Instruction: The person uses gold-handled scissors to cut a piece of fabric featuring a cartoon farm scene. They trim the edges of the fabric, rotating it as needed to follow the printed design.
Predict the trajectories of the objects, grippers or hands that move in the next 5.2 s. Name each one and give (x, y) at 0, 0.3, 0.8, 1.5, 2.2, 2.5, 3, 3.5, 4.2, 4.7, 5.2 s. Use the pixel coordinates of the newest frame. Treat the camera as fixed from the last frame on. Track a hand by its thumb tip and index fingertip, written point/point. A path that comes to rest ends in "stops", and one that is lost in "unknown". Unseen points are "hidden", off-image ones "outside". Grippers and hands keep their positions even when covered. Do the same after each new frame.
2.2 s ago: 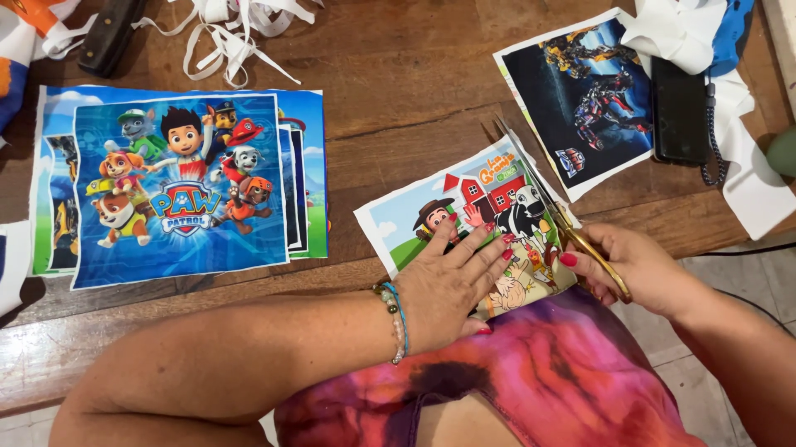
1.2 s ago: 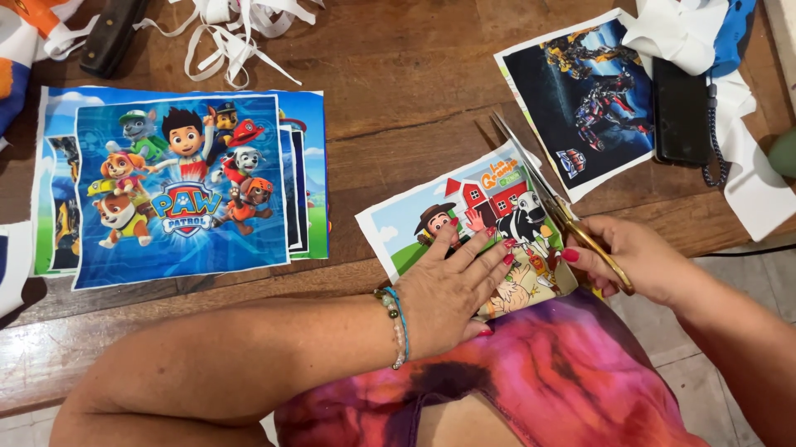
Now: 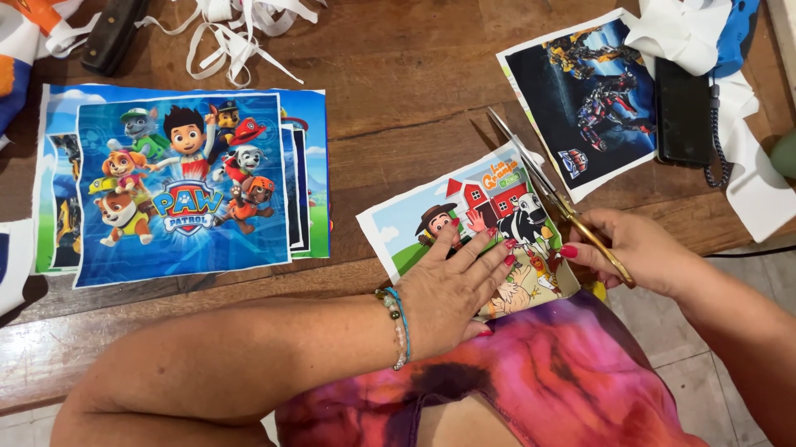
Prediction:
gold-handled scissors: (562, 205) (563, 205) (564, 206) (561, 200) (559, 198) (593, 192) (723, 139) (720, 167) (701, 168) (718, 173) (698, 174)
cartoon farm print fabric: (469, 237) (469, 237) (469, 237) (469, 237) (469, 237) (462, 232) (451, 205) (451, 205) (457, 206) (468, 204) (435, 125)
thin white fabric strip: hidden (535, 163) (535, 163) (535, 163) (535, 163) (535, 163) (535, 163) (494, 116) hidden hidden hidden
left hand: (491, 333)/(511, 264) (490, 332)/(510, 265) (490, 333)/(510, 266) (490, 331)/(511, 265) (490, 331)/(511, 266) (486, 313)/(508, 250) (575, 259)/(567, 183) (531, 166)/(516, 105) (477, 229)/(496, 199) (511, 195)/(543, 163) (417, 78)/(397, 71)
right hand: (562, 250)/(577, 250) (565, 253)/(581, 246) (567, 255)/(580, 245) (565, 248)/(578, 238) (563, 254)/(577, 238) (602, 255)/(595, 232) (692, 183)/(675, 172) (687, 218)/(675, 202) (675, 214)/(668, 200) (692, 217)/(673, 201) (680, 221)/(667, 196)

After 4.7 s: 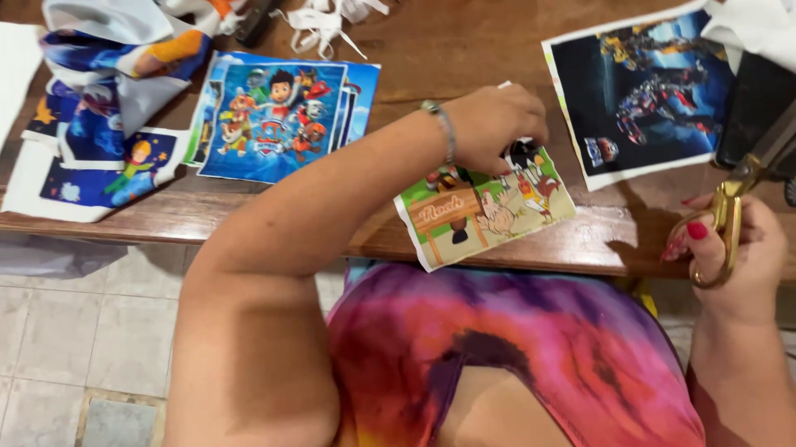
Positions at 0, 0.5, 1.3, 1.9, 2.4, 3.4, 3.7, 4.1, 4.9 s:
gold-handled scissors: (744, 176) (738, 181) (662, 260) (677, 269) (636, 271) (631, 268) (627, 266) (626, 266) (621, 263)
cartoon farm print fabric: (485, 184) (485, 114) (460, 164) (451, 177) (455, 184) stops
left hand: (510, 172)/(544, 145) (457, 64)/(444, 58) (481, 249)/(505, 188) (452, 276)/(473, 224) (446, 283)/(471, 237) stops
right hand: (695, 219)/(696, 207) (698, 229)/(705, 206) (662, 330)/(686, 278) (670, 340)/(723, 285) (650, 324)/(642, 303) (638, 318)/(640, 291) (634, 320)/(638, 301) (636, 328)/(640, 296) (626, 318)/(633, 299)

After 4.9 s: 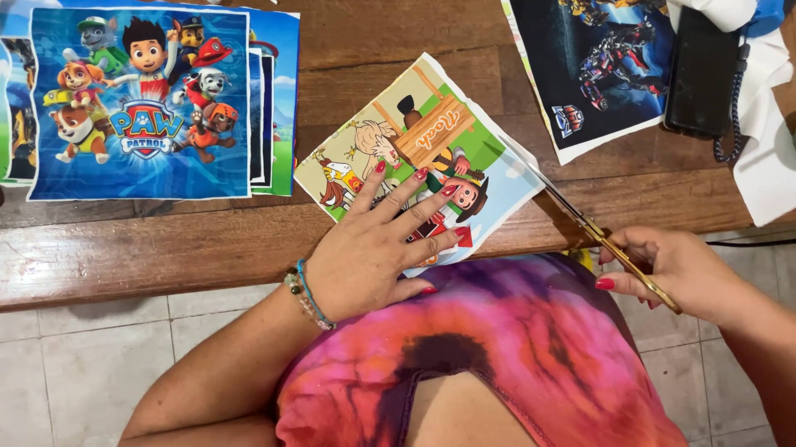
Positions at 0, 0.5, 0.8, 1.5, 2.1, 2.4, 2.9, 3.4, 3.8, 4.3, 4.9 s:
gold-handled scissors: (590, 230) (581, 221) (580, 223) (572, 217) (567, 208) (567, 209) (561, 202) (555, 198) (552, 193) (551, 187) (548, 185)
right hand: (602, 285)/(602, 263) (591, 275)/(593, 254) (593, 279)/(594, 258) (580, 275)/(583, 248) (576, 269)/(582, 241) (576, 268)/(585, 252) (566, 258)/(574, 238) (561, 257)/(568, 231) (557, 247)/(569, 235) (555, 242)/(565, 226) (554, 241)/(566, 228)

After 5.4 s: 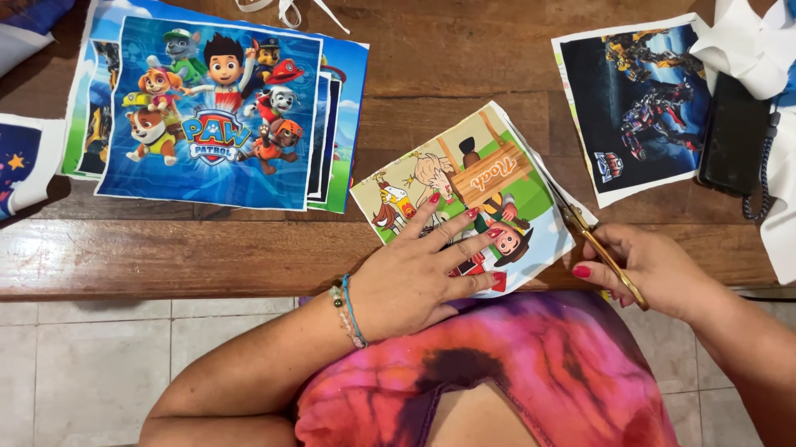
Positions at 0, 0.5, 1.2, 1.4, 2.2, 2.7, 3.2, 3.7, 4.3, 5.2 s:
gold-handled scissors: (576, 219) (575, 213) (569, 207) (568, 206) (563, 197) (555, 166) (543, 161) (540, 162) (530, 154) (522, 150)
cartoon farm print fabric: (465, 204) (467, 206) (466, 206) (467, 205) (465, 205) (457, 195) (445, 200) (439, 200) stops
left hand: (466, 307)/(493, 282) (460, 310)/(494, 284) (461, 308)/(496, 285) (463, 307)/(496, 286) (464, 308)/(497, 284) (496, 100)/(490, 114) (481, 113)/(478, 127) (473, 114)/(472, 121) (475, 118)/(477, 119) (467, 104)/(472, 117)
right hand: (578, 268)/(589, 262) (576, 263)/(589, 255) (573, 260)/(584, 248) (571, 256)/(584, 251) (565, 245)/(580, 244) (568, 219)/(564, 205) (554, 219)/(550, 189) (550, 220)/(550, 192) (537, 217)/(540, 185) (529, 211)/(530, 179)

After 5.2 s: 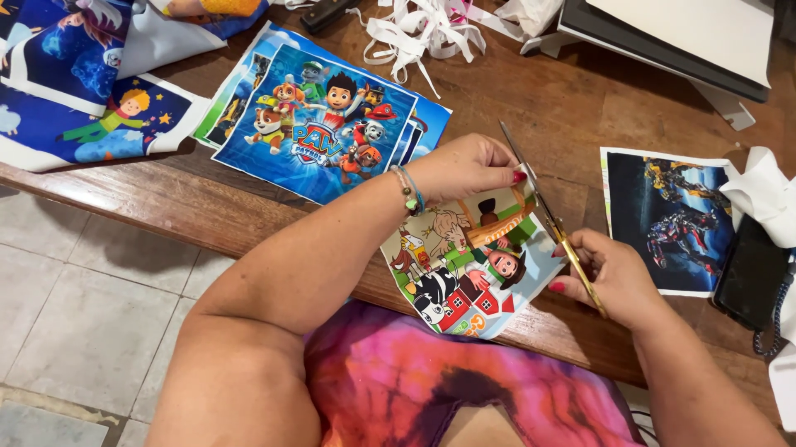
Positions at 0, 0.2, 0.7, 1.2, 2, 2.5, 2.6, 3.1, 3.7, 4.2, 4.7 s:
gold-handled scissors: (557, 231) (555, 232) (553, 229) (602, 194) (656, 157) (660, 150) (666, 157) (649, 206) (682, 397) (630, 394) (624, 387)
cartoon farm print fabric: (473, 255) (471, 255) (471, 256) (470, 271) (481, 283) (482, 295) (507, 254) (494, 244) (513, 257) (521, 267) (523, 269)
thin white fabric strip: hidden hidden hidden (519, 185) (442, 78) hidden hidden hidden hidden hidden hidden
left hand: (523, 177)/(523, 190) (514, 176)/(487, 186) (512, 181)/(495, 198) (503, 222)/(480, 225) (482, 0)/(456, 7) (543, 252)/(542, 242) (547, 194)/(542, 188) (494, 314)/(527, 272) (533, 336)/(554, 286) (524, 356)/(560, 307) (522, 356)/(563, 309)
right hand: (551, 286)/(559, 258) (549, 286)/(559, 261) (549, 285)/(559, 257) (578, 227)/(591, 214) (620, 195)/(633, 193) (618, 188)/(638, 188) (624, 186)/(645, 188) (616, 241)/(650, 218) outside/(726, 417) outside/(631, 428) (632, 442)/(625, 421)

